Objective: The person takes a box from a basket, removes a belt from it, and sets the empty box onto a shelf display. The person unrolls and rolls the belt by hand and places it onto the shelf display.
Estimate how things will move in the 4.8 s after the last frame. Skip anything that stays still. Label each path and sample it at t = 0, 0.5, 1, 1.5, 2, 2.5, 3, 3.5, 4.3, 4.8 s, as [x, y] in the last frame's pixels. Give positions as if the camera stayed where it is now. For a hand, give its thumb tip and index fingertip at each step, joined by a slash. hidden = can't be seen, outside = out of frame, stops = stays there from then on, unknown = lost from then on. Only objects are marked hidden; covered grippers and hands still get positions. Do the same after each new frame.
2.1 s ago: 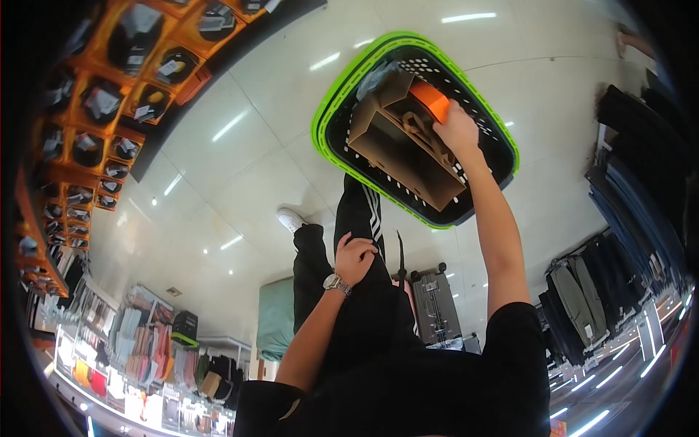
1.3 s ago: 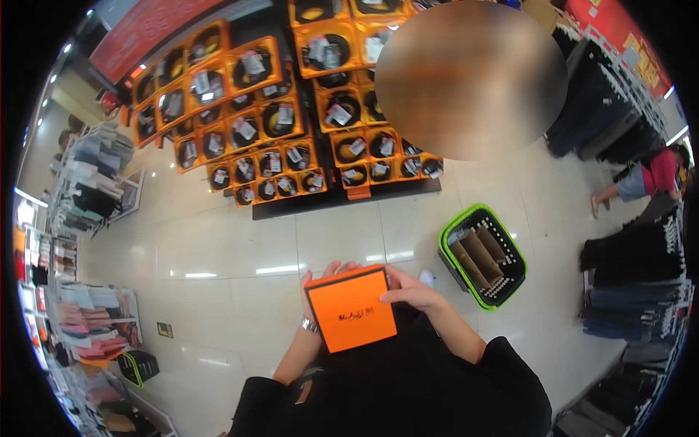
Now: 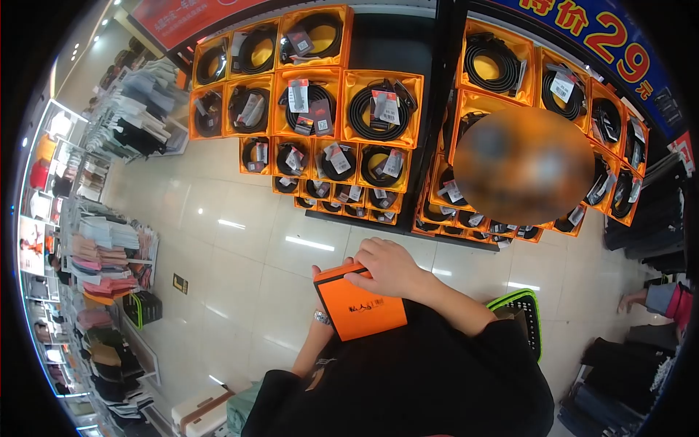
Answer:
orange box base with satin lining: [359, 303] [325, 231] [291, 221] [290, 216] [299, 223] [318, 226] [325, 238] [334, 237] [318, 99] [370, 38]
orange box lid: [362, 305] [311, 260] [295, 177] [360, 32] [368, 34] [342, 59] [342, 59] [342, 59] [342, 59] hidden
black leather belt with gold buckle: hidden [328, 232] [295, 222] [293, 218] [301, 225] [324, 226] [326, 237] [330, 225] [392, 233] [391, 248]
left hand: [317, 266]/[352, 261] [286, 220]/[317, 211] [262, 210]/[289, 203] [260, 201]/[288, 195] [267, 202]/[296, 198] [271, 192]/[308, 184] [283, 194]/[323, 193] [290, 189]/[332, 190] [264, 118]/[277, 94] [332, 43]/[329, 28]
right hand: [352, 280]/[363, 266] [343, 279]/[351, 256] [363, 226]/[373, 204] [380, 66]/[390, 63] [380, 58]/[385, 58] [321, 211]/[326, 199] [338, 219]/[338, 203] [350, 209]/[350, 187] [429, 222]/[437, 195] [423, 241]/[434, 219]

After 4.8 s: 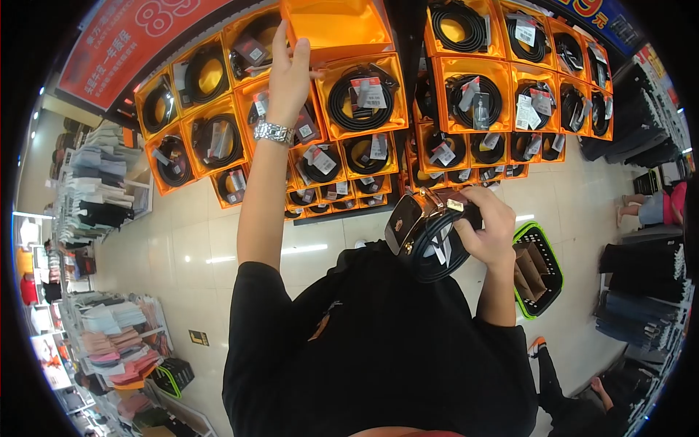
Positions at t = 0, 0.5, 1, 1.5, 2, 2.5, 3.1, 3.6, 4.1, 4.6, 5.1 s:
orange box base with satin lining: [336, 26] [352, 24] [351, 19] [351, 42] stops
black leather belt with gold buckle: [434, 234] [441, 239] [442, 244] [444, 238] [433, 209] [455, 213] [459, 231] [412, 220] [394, 232] [389, 234] [387, 230]
left hand: [300, 40]/[286, 26] [332, 53]/[332, 47] [334, 59]/[332, 57] [333, 52]/[336, 41] [426, 223]/[422, 163] [445, 247]/[443, 182] [444, 258]/[448, 220] [390, 245]/[392, 200] [383, 248]/[385, 217] [370, 269]/[362, 218] [369, 263]/[359, 211]
right hand: [460, 217]/[466, 193] [465, 223]/[473, 201] [468, 227]/[477, 204] [469, 221]/[479, 199] [456, 199]/[465, 178] [464, 213]/[471, 191] [458, 220]/[471, 194] [424, 226]/[432, 198] [404, 238]/[410, 211] [399, 233]/[411, 212] [399, 230]/[403, 205]

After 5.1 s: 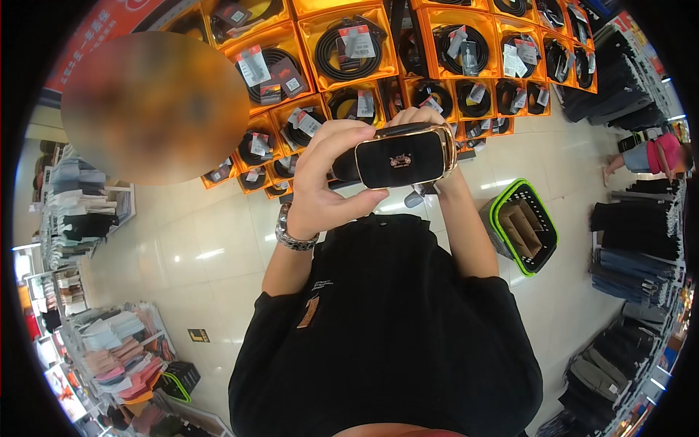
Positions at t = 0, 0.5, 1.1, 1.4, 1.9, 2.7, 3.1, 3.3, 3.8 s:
black leather belt with gold buckle: [398, 156] [380, 148] [394, 145] [391, 142] [379, 156] [379, 152] [362, 152] [361, 159] [376, 152]
left hand: [383, 193]/[370, 130] [344, 159]/[348, 130] [326, 143]/[344, 148] [363, 169]/[346, 128] [393, 193]/[337, 100] [340, 170]/[335, 131] [361, 181]/[349, 125] [364, 178]/[351, 142] [368, 181]/[356, 139]
right hand: [410, 158]/[409, 136] [387, 142]/[390, 126] [397, 133]/[395, 122] [399, 134]/[402, 122] [388, 147]/[396, 129] [394, 157]/[396, 126] [371, 162]/[369, 122] [371, 169]/[363, 129] [389, 163]/[390, 131]

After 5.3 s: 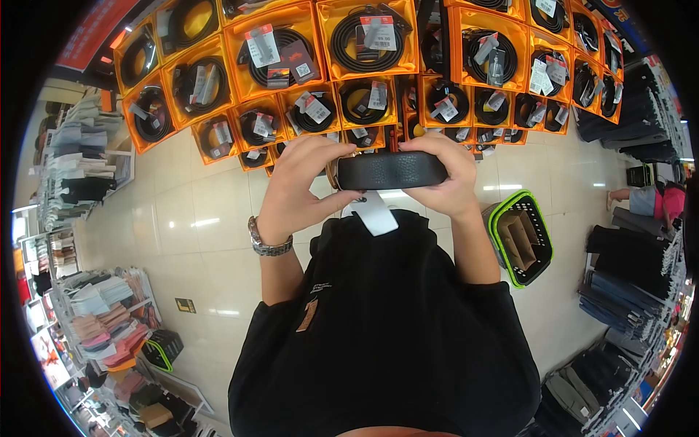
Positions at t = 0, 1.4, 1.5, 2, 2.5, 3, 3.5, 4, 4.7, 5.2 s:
black leather belt with gold buckle: [388, 170] [383, 174] [383, 174] [377, 180] [380, 181] [372, 179] [366, 183] [369, 191] [356, 192] [347, 183]
left hand: [356, 194]/[353, 151] [351, 200]/[340, 154] [350, 200]/[338, 156] [343, 203]/[333, 167] [339, 195]/[334, 172] [332, 195]/[325, 171] [344, 203]/[335, 163] [342, 203]/[339, 176] [325, 206]/[323, 181] [310, 202]/[301, 169]
right hand: [398, 177]/[405, 147] [394, 178]/[408, 145] [393, 178]/[409, 146] [391, 176]/[408, 147] [392, 176]/[407, 149] [381, 176]/[397, 147] [373, 185]/[385, 157] [373, 192]/[381, 164] [369, 201]/[370, 168] [370, 186]/[378, 163]

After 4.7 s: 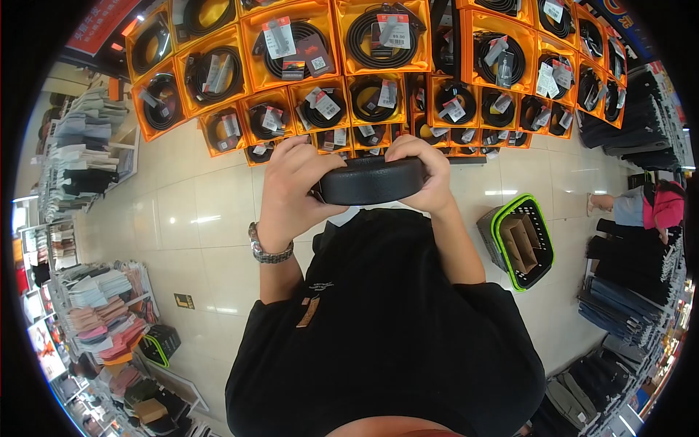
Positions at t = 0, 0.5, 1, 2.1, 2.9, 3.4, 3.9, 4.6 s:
black leather belt with gold buckle: [371, 181] [363, 172] [368, 169] [357, 168] [375, 170] [383, 178] [377, 185] [371, 172]
left hand: [340, 194]/[340, 168] [325, 190]/[318, 156] [342, 189]/[334, 146] [315, 185]/[317, 155] [335, 203]/[336, 154] [362, 200]/[354, 158] [369, 194]/[366, 165] [358, 171]/[362, 146]
right hand: [384, 191]/[387, 158] [385, 176]/[394, 154] [384, 174]/[394, 150] [381, 173]/[385, 147] [388, 174]/[397, 147] [396, 182]/[409, 152] [380, 186]/[388, 157] [375, 174]/[386, 158]

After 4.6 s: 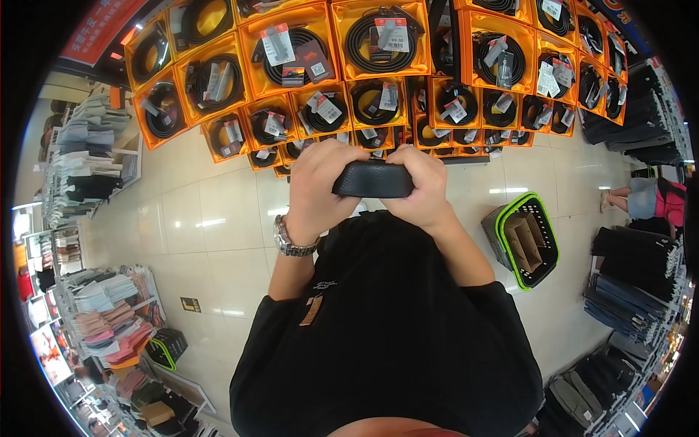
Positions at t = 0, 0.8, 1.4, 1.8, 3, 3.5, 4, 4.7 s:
black leather belt with gold buckle: [372, 179] [368, 183] [352, 186] [362, 188] [373, 191] [359, 189] [371, 191] [364, 187]
left hand: [359, 178]/[362, 154] [357, 170]/[352, 150] [338, 171]/[324, 157] [354, 169]/[339, 154] [362, 170]/[352, 159] [347, 166]/[332, 161] [373, 173]/[360, 165] [354, 165]/[344, 159]
right hand: [377, 181]/[387, 165] [380, 189]/[390, 173] [363, 197]/[377, 178] [377, 199]/[395, 185] [383, 190]/[399, 184] [372, 196]/[379, 171] [379, 198]/[393, 185] [373, 205]/[381, 176]

